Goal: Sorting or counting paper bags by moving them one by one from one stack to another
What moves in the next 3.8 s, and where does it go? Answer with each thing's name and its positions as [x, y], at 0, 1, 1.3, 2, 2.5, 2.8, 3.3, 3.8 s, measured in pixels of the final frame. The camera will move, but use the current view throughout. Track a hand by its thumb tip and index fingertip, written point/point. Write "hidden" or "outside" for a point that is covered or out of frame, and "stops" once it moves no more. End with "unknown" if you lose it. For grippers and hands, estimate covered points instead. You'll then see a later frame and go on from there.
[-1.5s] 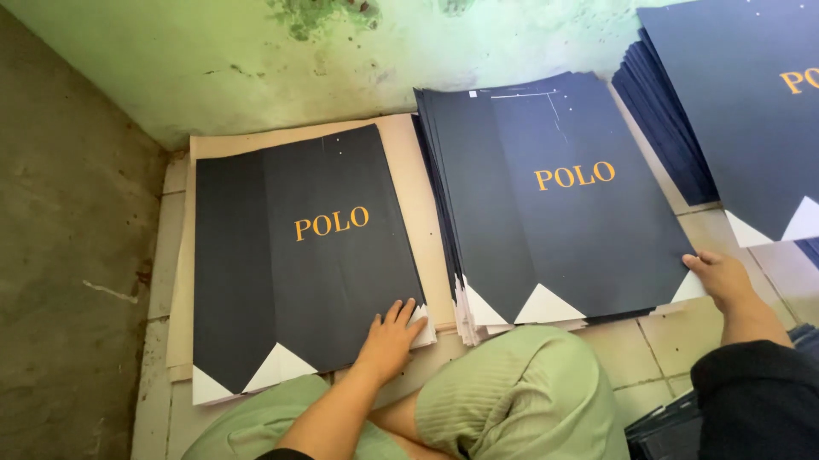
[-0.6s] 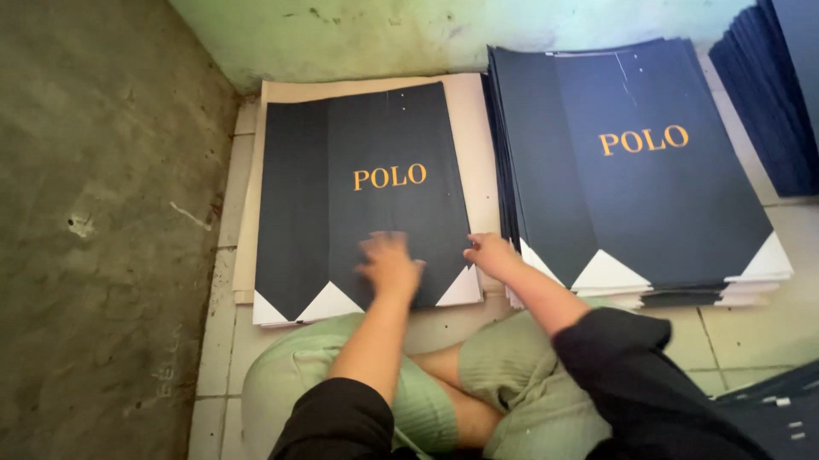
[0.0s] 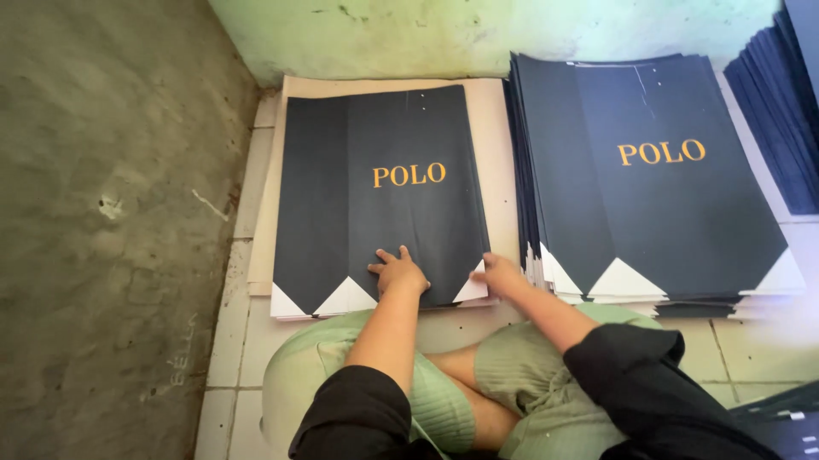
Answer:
navy POLO paper bag: [381, 197] [628, 168] [617, 186] [632, 176] [632, 176] [632, 176] hidden hidden
navy POLO paper bag: hidden [378, 201] [378, 201] [380, 200] [382, 195] [423, 191] [613, 165] [620, 187]
left hand: [418, 285]/[401, 248] [449, 282]/[449, 245] [460, 302]/[481, 285] [462, 279]/[468, 273] [477, 257]/[475, 239] [515, 274]/[518, 252] [466, 271]/[471, 250] [458, 299]/[476, 281]
right hand: [471, 280]/[476, 266] [785, 280]/[777, 274] [762, 272]/[751, 265] [555, 263]/[549, 249] [462, 290]/[460, 285] [518, 257]/[515, 263] [702, 273]/[700, 260] [700, 279]/[695, 274]

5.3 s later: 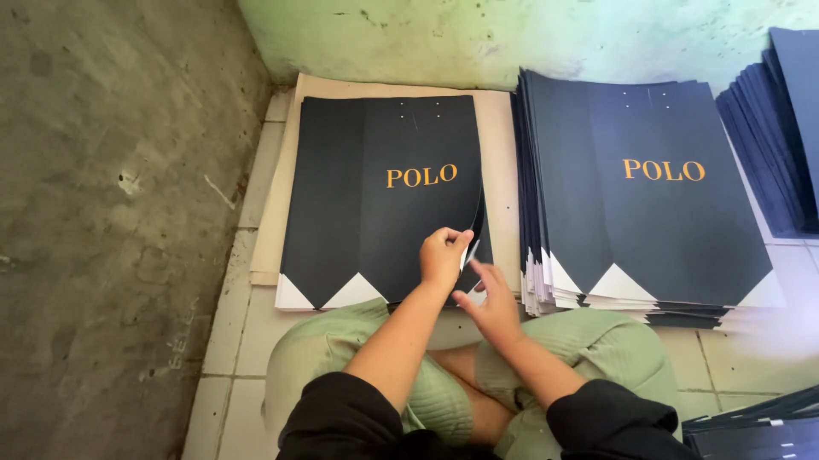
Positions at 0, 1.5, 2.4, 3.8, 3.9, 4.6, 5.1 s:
navy POLO paper bag: [386, 199] [663, 170] [754, 177] [754, 177] [754, 177] hidden hidden
navy POLO paper bag: hidden [378, 199] [378, 199] [562, 169] [574, 167] [626, 176] [617, 187]
left hand: [469, 236]/[463, 242] [454, 279]/[457, 254] [464, 295]/[475, 280] [447, 231]/[425, 223] [453, 237]/[429, 228] [478, 255]/[483, 259] [474, 308]/[488, 293]
right hand: [455, 291]/[476, 259] [695, 296]/[688, 293] [719, 307]/[719, 308] [665, 289]/[647, 276] [681, 295]/[664, 280] [690, 308]/[676, 299] [696, 293]/[688, 288]

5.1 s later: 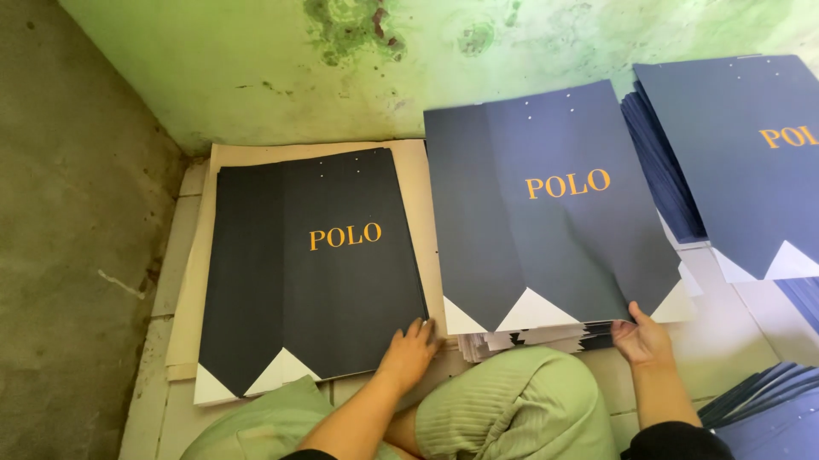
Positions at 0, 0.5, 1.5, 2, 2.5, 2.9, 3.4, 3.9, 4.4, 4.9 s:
navy POLO paper bag: [315, 263] [315, 263] [315, 263] [328, 251] [404, 225] [538, 207] [556, 208] [549, 218] stops
navy POLO paper bag: hidden hidden hidden hidden [325, 255] [325, 255] [325, 255] [325, 255] [329, 260] [402, 225]
left hand: [426, 355]/[438, 337] [424, 354]/[431, 344] [431, 326]/[437, 325] [413, 305]/[427, 296] [446, 314]/[444, 283] [414, 303]/[413, 279] [425, 338]/[434, 324] [436, 348]/[434, 326] [426, 310]/[427, 293] [469, 332]/[470, 302]
right hand: [634, 302]/[627, 298] [644, 298]/[641, 293] [452, 291]/[452, 273] [420, 338]/[424, 291] [502, 279]/[500, 291] [638, 292]/[636, 288] [651, 288]/[648, 283] [565, 309]/[585, 271] [425, 357]/[435, 317] [492, 304]/[482, 319]

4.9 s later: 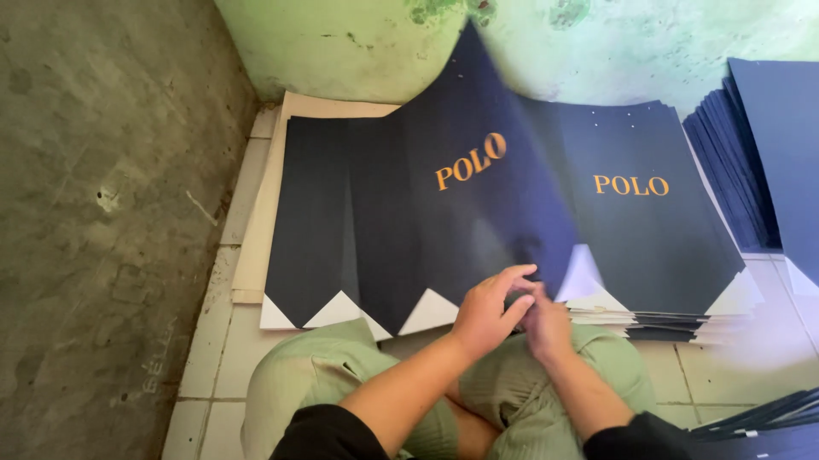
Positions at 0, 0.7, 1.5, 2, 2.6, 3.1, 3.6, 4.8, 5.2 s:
navy POLO paper bag: [454, 198] [612, 197] [608, 209] [608, 209] [608, 209] hidden hidden hidden hidden
navy POLO paper bag: [315, 220] [315, 220] [315, 220] [375, 219] [412, 210] [569, 188] [603, 209] stops
navy POLO paper bag: hidden hidden hidden hidden [362, 216] [362, 216] [362, 216] [368, 216] [415, 212]
left hand: [528, 299]/[533, 271] [460, 297]/[466, 276] [458, 312]/[462, 309] [454, 289]/[464, 278] [510, 290]/[514, 277] [461, 275]/[462, 257] [452, 310]/[462, 294] [455, 281]/[455, 283] [494, 285]/[493, 285]
right hand: [535, 285]/[522, 298] [686, 294]/[680, 292] [674, 302]/[707, 283] [480, 301]/[488, 274] [504, 282]/[505, 287] [654, 292]/[650, 289] [681, 302]/[682, 297] [464, 313]/[472, 284] [467, 317]/[472, 293]

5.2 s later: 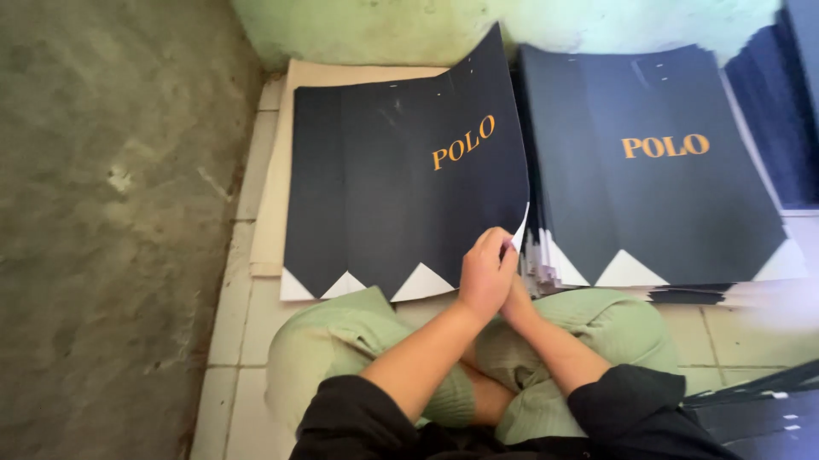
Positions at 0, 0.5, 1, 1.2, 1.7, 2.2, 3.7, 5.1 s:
navy POLO paper bag: [429, 179] [509, 151] [645, 147] [633, 165] stops
navy POLO paper bag: [316, 192] [316, 192] [316, 192] [316, 192] [316, 192] [316, 192] [392, 178] [560, 147]
left hand: [513, 251]/[512, 251] [540, 264]/[550, 264] [480, 266]/[485, 250] [470, 285]/[482, 271] [474, 284]/[479, 279] [479, 275]/[484, 273] [467, 258]/[461, 265] [484, 262]/[481, 259]
right hand: [486, 284]/[490, 260] [561, 239]/[562, 235] [693, 252]/[687, 242] [690, 256]/[692, 248] [711, 283]/[728, 280] [519, 223]/[519, 203] [473, 259]/[480, 253] [646, 215]/[641, 233]

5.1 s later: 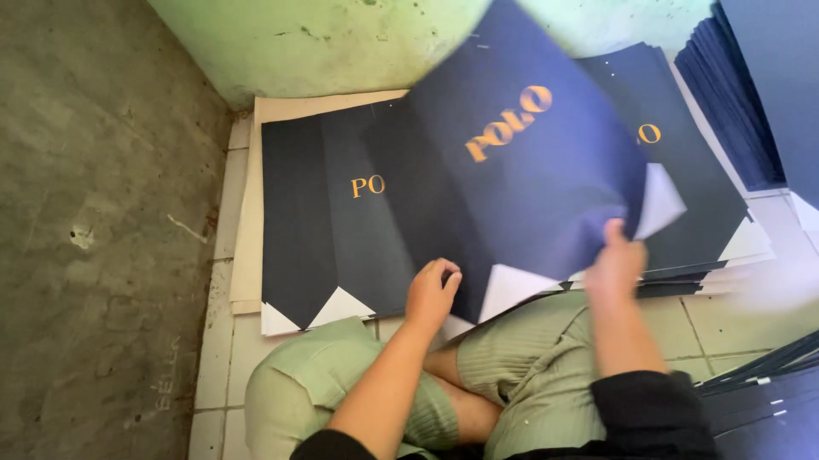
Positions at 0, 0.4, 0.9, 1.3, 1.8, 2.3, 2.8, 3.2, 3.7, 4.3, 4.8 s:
navy POLO paper bag: [502, 166] [580, 169] [587, 150] [572, 163] [572, 163] [572, 163] hidden hidden hidden hidden hidden
navy POLO paper bag: [333, 213] [333, 213] [333, 213] [333, 213] [345, 212] [451, 177] [583, 166] stops
navy POLO paper bag: hidden hidden hidden hidden hidden [354, 210] [354, 210] [354, 210] [354, 210] [400, 219] [545, 171]
left hand: [460, 278]/[458, 276] [457, 300]/[456, 288] [463, 291]/[472, 277] [452, 281]/[455, 277] [450, 262]/[447, 248] [508, 290]/[509, 268] [463, 293]/[466, 283] [461, 295]/[462, 293] [457, 283]/[461, 283] [490, 297]/[496, 288] [424, 244]/[405, 236]
right hand: [615, 215]/[614, 232] [685, 242]/[685, 235] [698, 226]/[701, 225] [633, 247]/[658, 222] [444, 307]/[448, 275] [546, 243]/[552, 244] [686, 236]/[689, 228] [694, 259]/[720, 258] [492, 247]/[495, 217] [482, 229]/[484, 211] [622, 258]/[616, 221]

